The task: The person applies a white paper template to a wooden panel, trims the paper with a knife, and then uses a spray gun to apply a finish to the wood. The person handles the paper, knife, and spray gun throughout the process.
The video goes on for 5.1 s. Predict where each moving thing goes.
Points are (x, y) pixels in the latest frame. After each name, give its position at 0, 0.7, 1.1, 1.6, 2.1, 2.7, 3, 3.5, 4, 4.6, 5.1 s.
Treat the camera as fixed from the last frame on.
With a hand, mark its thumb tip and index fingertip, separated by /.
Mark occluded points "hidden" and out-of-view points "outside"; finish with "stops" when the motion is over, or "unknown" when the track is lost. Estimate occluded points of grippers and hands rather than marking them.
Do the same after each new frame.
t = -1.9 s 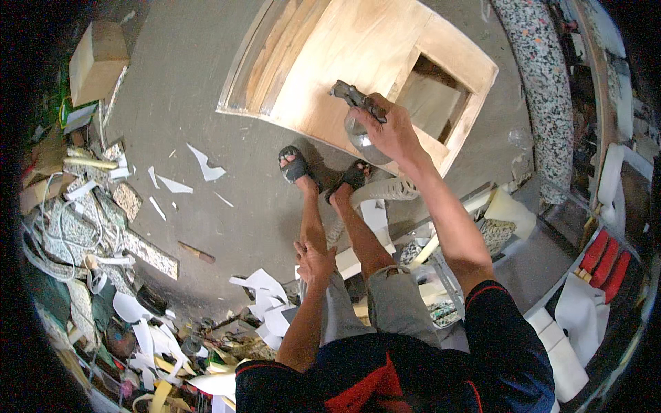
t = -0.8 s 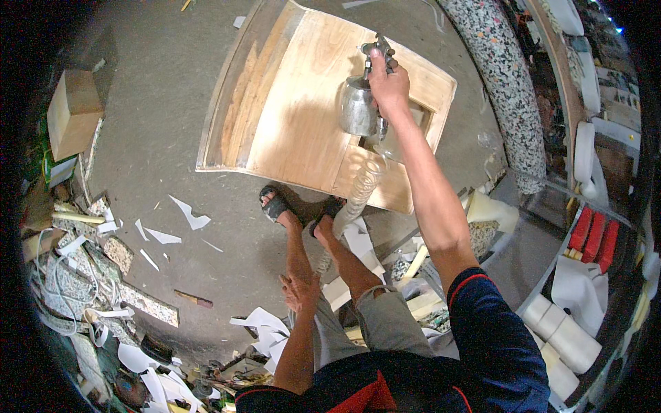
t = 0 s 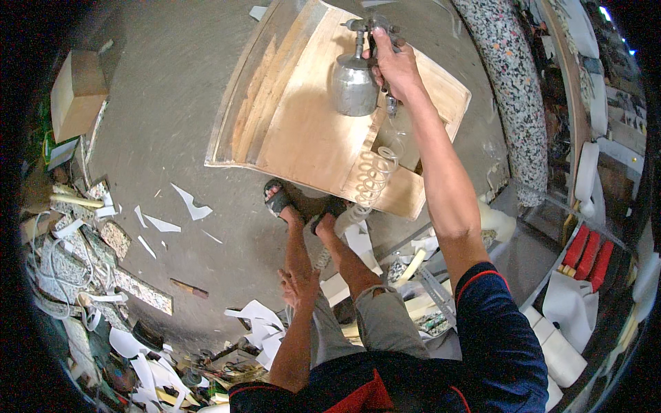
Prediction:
metal spray gun with cup and coiled hose: (356, 69) (336, 145) (332, 158) (287, 224) (305, 241) (327, 227) (349, 185) (371, 173) (392, 102) (414, 115) (431, 120)
left hand: (318, 275)/(288, 270) (325, 273)/(294, 267) (321, 280)/(293, 275) (306, 296)/(283, 287) (298, 301)/(278, 289) (300, 299)/(280, 286) (301, 293)/(282, 283) (311, 286)/(286, 282) (316, 284)/(281, 278) (314, 280)/(294, 281) (310, 283)/(291, 277)
right hand: (373, 29)/(367, 50) (331, 134)/(338, 126) (324, 146)/(335, 142) (294, 203)/(294, 206) (316, 219)/(315, 227) (327, 230)/(335, 217) (345, 184)/(357, 181) (366, 165)/(374, 161) (398, 75)/(395, 82) (441, 87)/(424, 103) (448, 98)/(439, 107)

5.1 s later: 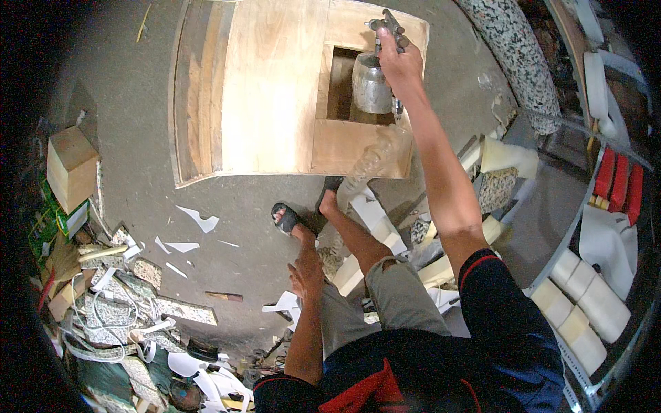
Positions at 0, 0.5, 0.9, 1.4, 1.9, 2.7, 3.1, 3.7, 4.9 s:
metal spray gun with cup and coiled hose: (374, 64) (386, 73) (393, 120) (389, 157) (374, 212) (286, 232) (320, 232) (310, 212) (350, 171)
left hand: (319, 265)/(300, 264) (320, 267)/(298, 261) (324, 264)/(301, 261) (311, 271)/(288, 265) (300, 276)/(277, 267) (298, 279)/(277, 269) (295, 279)/(276, 269) (296, 279)/(278, 269) (316, 269)/(298, 266)
right hand: (380, 33)/(381, 47) (386, 44)/(394, 56) (389, 106)/(393, 105) (387, 149)/(395, 146) (378, 209)/(378, 216) (288, 223)/(292, 223) (319, 224)/(325, 224) (305, 213)/(315, 211) (352, 169)/(355, 161)

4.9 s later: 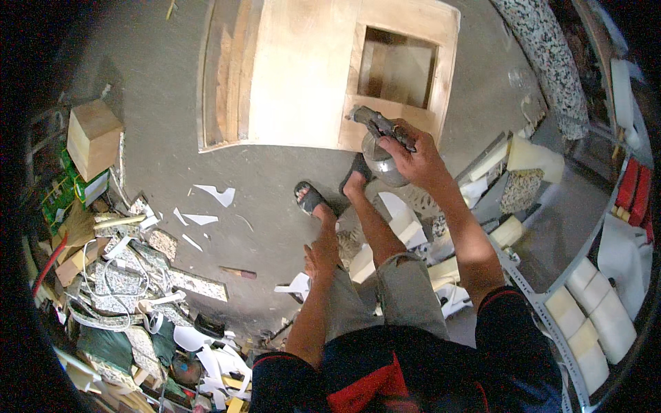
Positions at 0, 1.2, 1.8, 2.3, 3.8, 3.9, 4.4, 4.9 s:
metal spray gun with cup and coiled hose: (378, 142) (426, 78) (413, 42) (385, 34) (331, 212) (332, 211) (380, 207) (407, 213)
left hand: (334, 250)/(316, 245) (337, 249)/(316, 244) (335, 248)/(315, 245) (340, 249)/(319, 246) (317, 273)/(298, 261) (317, 272)/(297, 261) (313, 270)/(300, 256) (318, 267)/(301, 255)
right hand: (381, 139)/(384, 133) (434, 60)/(432, 67) (424, 13)/(421, 28) (389, 4)/(391, 25) (332, 210)/(338, 203) (332, 207)/(339, 203) (379, 207)/(382, 205) (412, 210)/(413, 208)

